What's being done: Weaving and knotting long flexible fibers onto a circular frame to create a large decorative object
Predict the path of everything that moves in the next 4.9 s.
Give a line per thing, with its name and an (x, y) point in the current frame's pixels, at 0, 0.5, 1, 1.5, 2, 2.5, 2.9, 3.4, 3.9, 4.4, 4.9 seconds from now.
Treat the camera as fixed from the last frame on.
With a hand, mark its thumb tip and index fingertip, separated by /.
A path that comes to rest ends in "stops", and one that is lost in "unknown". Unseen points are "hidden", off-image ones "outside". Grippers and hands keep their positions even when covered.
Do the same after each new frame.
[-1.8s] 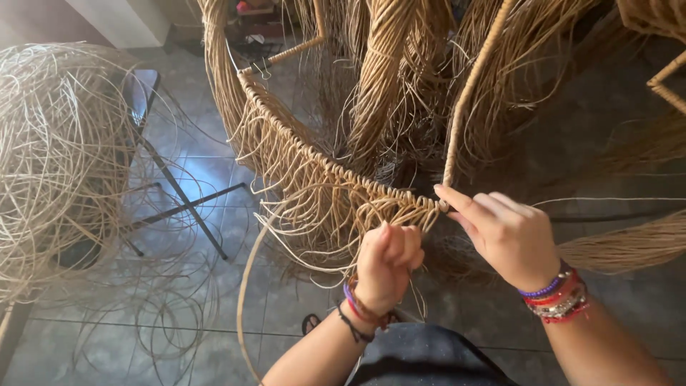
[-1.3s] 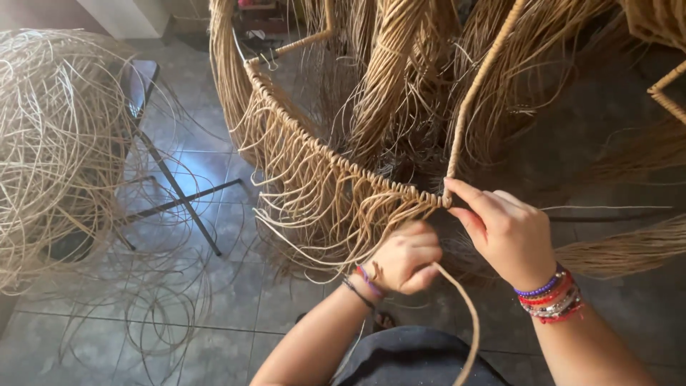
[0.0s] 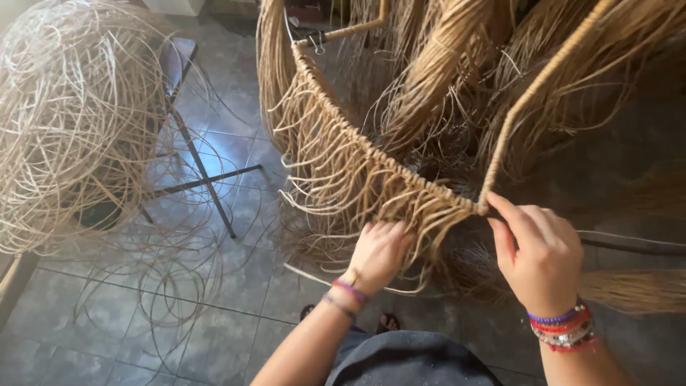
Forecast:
circular wire frame with knotted fiber fringe: (482, 118) (474, 106) (427, 82) (430, 72) (447, 65) (468, 101) (481, 73) stops
thick tied bundle of tan fibers: (638, 292) (638, 292) (638, 292) (638, 292) (638, 292) (646, 248) (597, 244) (613, 282) (556, 173) (596, 127) (527, 139)
single long tan fiber strand: (429, 252) (407, 267) hidden hidden hidden hidden hidden hidden hidden hidden hidden
left hand: (413, 235)/(403, 238) (462, 207)/(442, 198) (376, 162)/(367, 155) (336, 112)/(334, 105) (460, 223)/(480, 207) (481, 216)/(496, 216) (509, 254)/(529, 222) (504, 285)/(528, 219) (525, 267)/(513, 157) (504, 211)/(499, 172) (481, 226)/(465, 146)
right hand: (495, 216)/(491, 198) (479, 211)/(479, 191) (388, 198)/(397, 165) (409, 211)/(432, 175) (469, 254)/(497, 227) (542, 285)/(596, 287) (511, 301)/(547, 284) (509, 313)/(523, 285) (573, 115)/(569, 113) (534, 202)/(501, 153) (519, 141)/(520, 114)

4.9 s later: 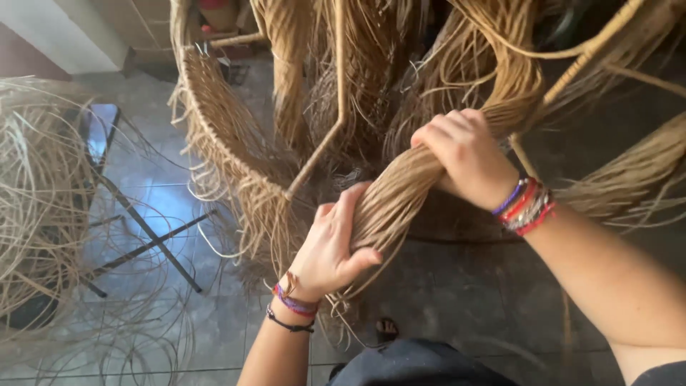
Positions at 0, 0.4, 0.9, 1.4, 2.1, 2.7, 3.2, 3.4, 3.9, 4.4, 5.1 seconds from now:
thick tied bundle of tan fibers: (418, 172) (398, 171) (387, 176) (380, 163) (367, 190) (362, 219) (362, 240) (395, 222) (353, 236) (444, 193) (484, 157)
left hand: (389, 263)/(370, 186) (388, 213)/(362, 197) (373, 219)/(348, 196) (375, 218)/(348, 188) (381, 207)/(348, 151) (372, 195)/(341, 189) (359, 186)/(357, 195) (346, 194)/(362, 163) (344, 205)/(358, 192) (338, 209)/(357, 188) (341, 229)/(349, 214)
right hand: (423, 165)/(416, 144) (408, 177)/(403, 137) (404, 171)/(401, 135) (421, 174)/(417, 128) (400, 188)/(395, 156) (430, 265)/(394, 238) (373, 215)/(369, 211) (426, 172)/(400, 166) (356, 272)/(329, 261) (446, 216)/(423, 174) (450, 238)/(449, 221)

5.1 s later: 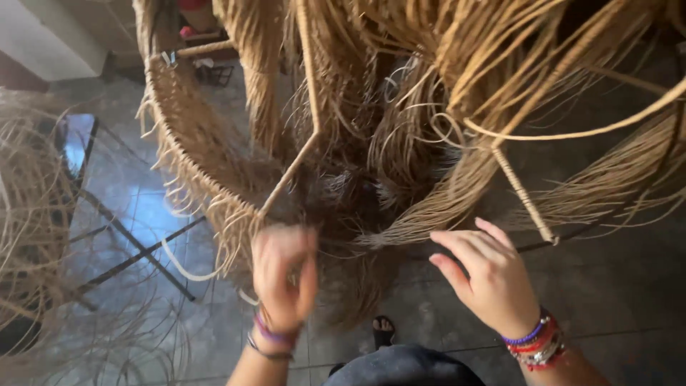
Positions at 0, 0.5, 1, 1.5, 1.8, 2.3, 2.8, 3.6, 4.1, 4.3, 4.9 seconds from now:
circular wire frame with knotted fiber fringe: (370, 118) (389, 119) (379, 123) (368, 118) (368, 118) (368, 118) (366, 132) (304, 156) stops
thick tied bundle of tan fibers: (466, 177) (466, 177) (436, 150) (458, 176) (458, 176) (458, 176) (458, 176) (458, 176) hidden hidden hidden
left hand: (317, 253)/(325, 237) (435, 264)/(436, 253) (442, 192)/(422, 155) (397, 283)/(415, 270) (364, 272)/(360, 241) (194, 322)/(192, 299) (151, 325)/(155, 306) (169, 250)/(169, 222) (90, 196)/(92, 175) (24, 220)/(20, 201) outside
right hand: (433, 257)/(432, 239) (478, 255)/(471, 226) (479, 259)/(473, 246) (463, 268)/(462, 230) (388, 292)/(385, 256) (310, 266)/(316, 239) (337, 228)/(338, 217) (222, 211)/(234, 174) (140, 226)/(127, 199) (82, 237)/(61, 207) outside

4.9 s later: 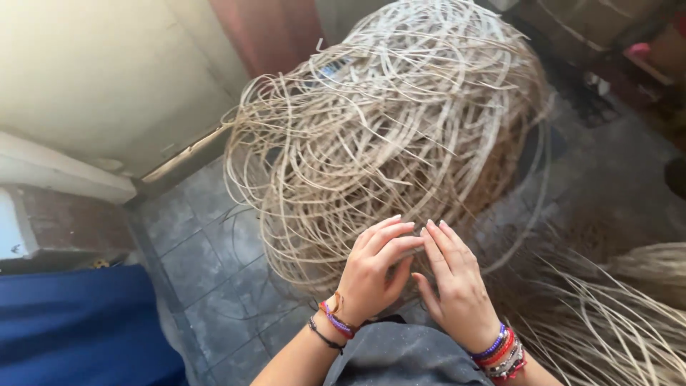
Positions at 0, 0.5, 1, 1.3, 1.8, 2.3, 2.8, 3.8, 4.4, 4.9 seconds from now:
single long tan fiber strand: hidden hidden hidden (274, 194) (319, 192) (355, 281) (428, 376) outside outside outside
left hand: (408, 255)/(420, 240) (364, 202)/(365, 189) (306, 193)/(305, 182) (278, 216)/(276, 202) (336, 252)/(342, 249) (359, 278)/(368, 262) outside outside outside outside
right hand: (418, 273)/(424, 234) (384, 230)/(387, 192) (386, 238)/(389, 204) (366, 251)/(362, 218) (355, 210)/(340, 197) (397, 306)/(393, 321) outside/(451, 379) outside outside outside

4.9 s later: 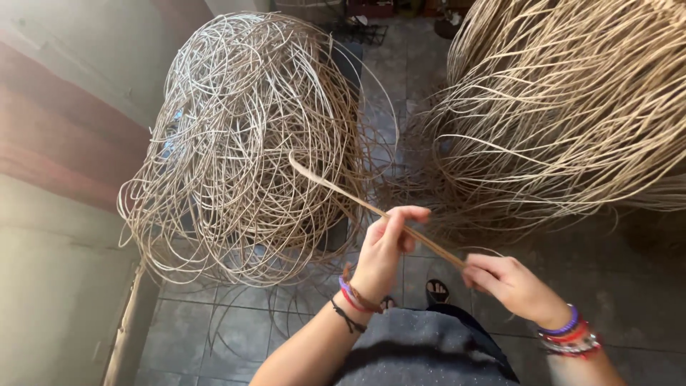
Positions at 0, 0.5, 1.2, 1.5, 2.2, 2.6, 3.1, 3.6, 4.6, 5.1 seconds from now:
single long tan fiber strand: (413, 233) (446, 212) (482, 235) (478, 235) (437, 230) (439, 235) (506, 250) (585, 275) outside outside
left hand: (406, 214)/(432, 219) (494, 286)/(491, 300) (490, 251)/(483, 247) (441, 211)/(440, 215) (366, 172)/(367, 173) (364, 173)/(358, 172) (479, 247)/(474, 251) (565, 273)/(569, 234) outside outside
right hand: (464, 268)/(468, 287) (450, 220)/(434, 234) (495, 245)/(487, 258) (498, 263)/(491, 270) (514, 282)/(505, 290) (514, 275)/(504, 288) (525, 252)/(519, 256) (626, 286)/(622, 295) outside outside

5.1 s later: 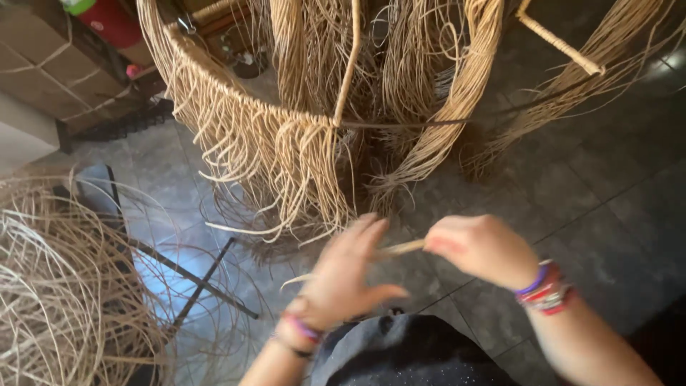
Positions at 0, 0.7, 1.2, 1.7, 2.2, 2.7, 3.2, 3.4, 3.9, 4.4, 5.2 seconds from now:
single long tan fiber strand: (402, 249) (413, 220) (437, 189) (399, 115) (398, 174) (445, 133) (434, 183) (421, 188) (459, 172) (463, 173) (414, 173)
left hand: (400, 286)/(380, 229) (381, 222)/(377, 223) (411, 205)/(407, 182) (432, 164)/(411, 130) (462, 199)/(452, 220) (461, 125)/(444, 124) (403, 179)/(405, 191) (377, 203)/(362, 211) (406, 141)/(414, 122) (402, 155)/(406, 135) (405, 169)/(396, 150)
right hand: (434, 242)/(437, 247) (457, 221)/(459, 228) (479, 180)/(476, 180) (442, 105)/(442, 106) (464, 177)/(443, 170) (467, 155)/(466, 142) (462, 164)/(457, 182) (452, 170)/(447, 183) (458, 168)/(450, 182) (454, 169)/(439, 182) (405, 184)/(399, 197)

